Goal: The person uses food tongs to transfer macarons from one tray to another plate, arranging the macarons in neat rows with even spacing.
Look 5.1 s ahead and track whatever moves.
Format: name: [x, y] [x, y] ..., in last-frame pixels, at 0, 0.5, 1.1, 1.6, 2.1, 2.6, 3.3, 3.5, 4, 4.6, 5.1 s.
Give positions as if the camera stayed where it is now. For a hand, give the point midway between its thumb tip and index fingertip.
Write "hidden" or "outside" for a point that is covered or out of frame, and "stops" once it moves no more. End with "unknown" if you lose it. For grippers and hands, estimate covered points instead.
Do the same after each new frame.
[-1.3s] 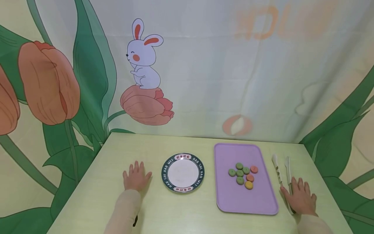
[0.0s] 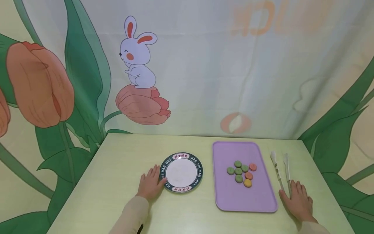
white food tongs: [283, 179] [283, 179] [283, 179] [283, 179] [284, 180] [284, 180] [282, 177] [281, 176] [277, 176] [270, 175] [266, 173]
right hand: [271, 178] [269, 178] [270, 178] [270, 178] [270, 177] [271, 179] [270, 177] [269, 176] [267, 176] [264, 175] [261, 174]

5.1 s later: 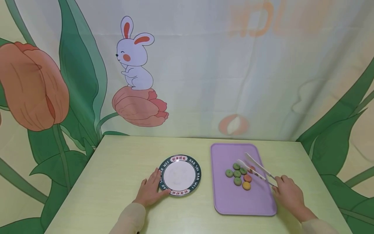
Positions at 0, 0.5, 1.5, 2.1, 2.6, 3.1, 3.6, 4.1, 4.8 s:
white food tongs: [265, 175] [262, 174] [260, 173] [259, 173] [260, 173] [260, 174] [259, 171] [254, 170] [242, 169]
green macaron: [236, 166] [236, 166] [236, 166] [236, 166] [236, 166] [238, 164] [237, 161] [231, 159] [220, 159]
right hand: [260, 176] [259, 175] [256, 174] [255, 174] [255, 175] [256, 175] [255, 172] [250, 171] [238, 167]

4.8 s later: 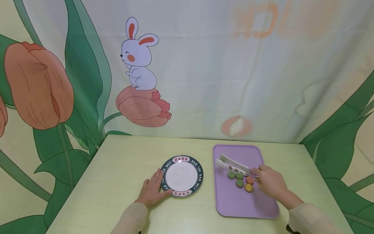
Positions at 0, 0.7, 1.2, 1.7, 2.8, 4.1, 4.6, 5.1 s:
white food tongs: [245, 170] [234, 171] [229, 170] [223, 170] [209, 169] [200, 170] stops
green macaron: [222, 160] [212, 162] [207, 161] [201, 161] [188, 162] [180, 163] [179, 165] [178, 167]
right hand: [241, 169] [235, 171] [230, 171] [225, 170] [212, 168] [203, 169] stops

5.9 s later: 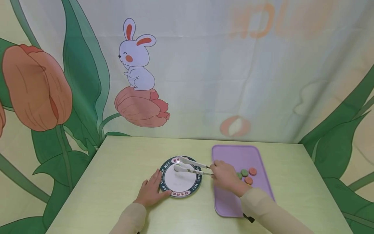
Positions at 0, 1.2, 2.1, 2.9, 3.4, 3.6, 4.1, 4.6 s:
white food tongs: [201, 169] [217, 170] [229, 174] [239, 176] [250, 177] [251, 177] [258, 179] [264, 180]
right hand: [206, 167] [222, 169] [232, 173] [239, 174] [249, 176] [250, 177] [256, 180] [261, 181]

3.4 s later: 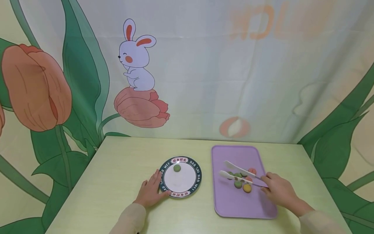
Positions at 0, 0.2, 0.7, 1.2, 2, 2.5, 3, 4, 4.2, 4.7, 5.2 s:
white food tongs: [250, 177] [251, 178] [258, 180] [264, 181] [270, 182] [273, 182] stops
right hand: [248, 177] [250, 178] [256, 181] [260, 182] [265, 183] [268, 182] stops

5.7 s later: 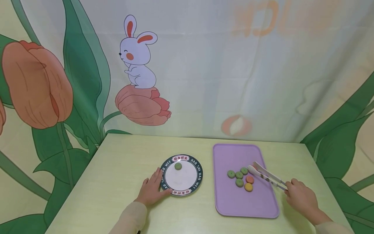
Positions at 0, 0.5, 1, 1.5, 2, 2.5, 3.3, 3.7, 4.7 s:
white food tongs: [275, 181] [278, 178] [276, 176] [273, 174] [267, 172] [262, 171] [255, 168] [249, 167] [238, 167]
pink macaron: [254, 167] [256, 165] [254, 162] [250, 161] [245, 159] [239, 158] [232, 156] [226, 156] [216, 157]
right hand: [271, 183] [274, 181] [272, 178] [268, 176] [263, 173] [258, 171] [252, 169] [246, 168] [238, 169]

